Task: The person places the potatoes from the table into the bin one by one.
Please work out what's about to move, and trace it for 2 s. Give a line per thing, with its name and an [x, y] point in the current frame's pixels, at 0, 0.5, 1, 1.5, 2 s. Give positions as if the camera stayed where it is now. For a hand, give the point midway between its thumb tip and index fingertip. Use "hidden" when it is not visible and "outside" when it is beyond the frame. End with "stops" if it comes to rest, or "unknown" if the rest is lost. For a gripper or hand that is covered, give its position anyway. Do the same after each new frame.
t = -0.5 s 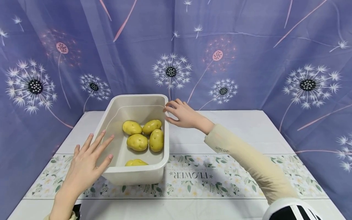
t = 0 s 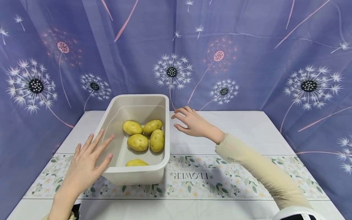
right hand: [175, 122] [182, 129] [189, 133] [197, 137] unknown

